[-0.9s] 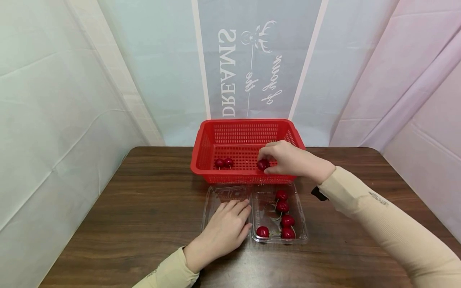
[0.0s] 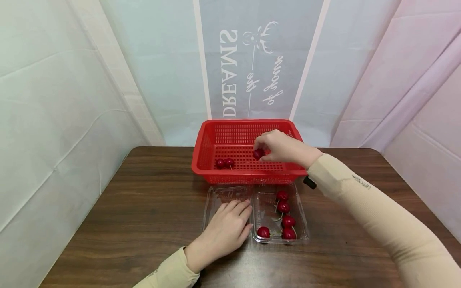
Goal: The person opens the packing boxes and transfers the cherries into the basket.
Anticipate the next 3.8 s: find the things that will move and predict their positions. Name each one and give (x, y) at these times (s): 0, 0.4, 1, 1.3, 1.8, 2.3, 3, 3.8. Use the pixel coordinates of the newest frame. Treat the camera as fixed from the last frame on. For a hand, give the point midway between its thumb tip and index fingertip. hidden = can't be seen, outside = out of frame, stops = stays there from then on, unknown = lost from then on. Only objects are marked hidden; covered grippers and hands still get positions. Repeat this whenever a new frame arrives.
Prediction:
dark red cherry: (259, 154) (255, 149) (252, 148) (249, 147) (246, 145) (245, 146) (242, 148) (239, 153)
right hand: (262, 157) (259, 153) (254, 151) (251, 150) (248, 148) (248, 149) (245, 150) (242, 155)

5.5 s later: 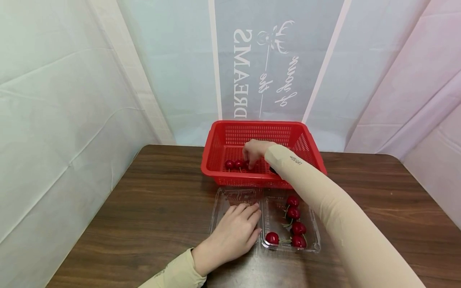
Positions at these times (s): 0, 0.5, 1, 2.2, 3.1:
right hand: (250, 165) (250, 165) (250, 164) (258, 151) (272, 153)

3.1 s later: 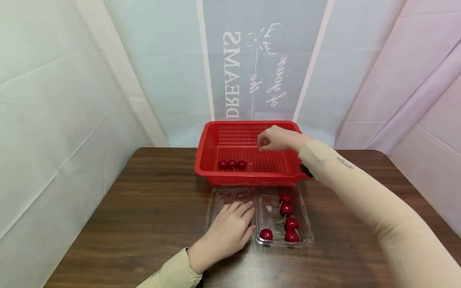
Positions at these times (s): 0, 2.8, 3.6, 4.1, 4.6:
right hand: (264, 151) (279, 205) (274, 223) (272, 234) (272, 240)

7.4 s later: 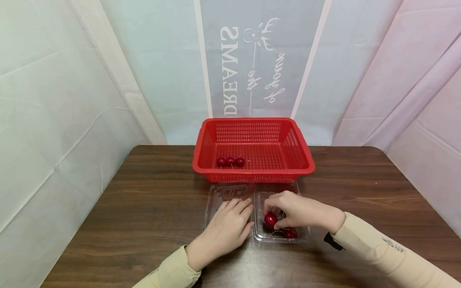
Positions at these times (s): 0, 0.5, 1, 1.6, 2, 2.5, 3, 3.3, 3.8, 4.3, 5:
dark red cherry: (270, 219) (274, 210) (275, 203) (277, 193) (278, 187) (278, 178) (276, 169) (275, 165) (271, 159) (269, 155) (263, 151)
right hand: (275, 226) (277, 217) (278, 209) (280, 198) (281, 191) (282, 182) (280, 174) (278, 169) (274, 162) (272, 159) (267, 154)

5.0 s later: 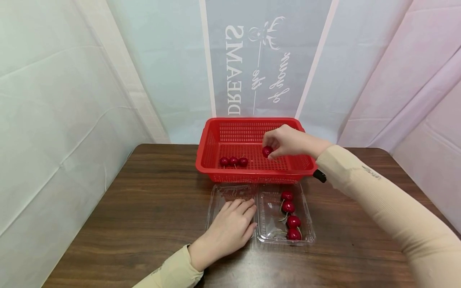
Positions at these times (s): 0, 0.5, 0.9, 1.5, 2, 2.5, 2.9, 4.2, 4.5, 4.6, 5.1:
dark red cherry: (267, 151) (263, 151) (261, 150) (258, 149) (256, 150) (253, 150) (251, 151) (255, 160) stops
right hand: (271, 155) (266, 154) (265, 153) (262, 152) (259, 153) (256, 151) (255, 153) (257, 159) stops

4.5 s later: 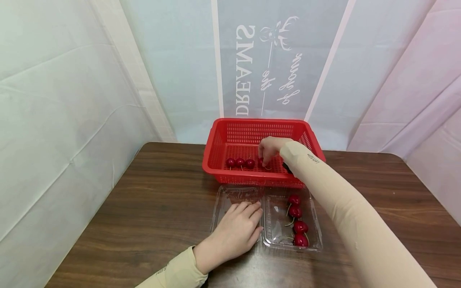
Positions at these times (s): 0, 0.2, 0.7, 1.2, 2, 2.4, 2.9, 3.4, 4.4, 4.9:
right hand: (265, 163) (264, 163) (263, 163) (263, 163) (262, 154) (264, 151) (268, 150) (273, 153) (284, 164) (286, 174)

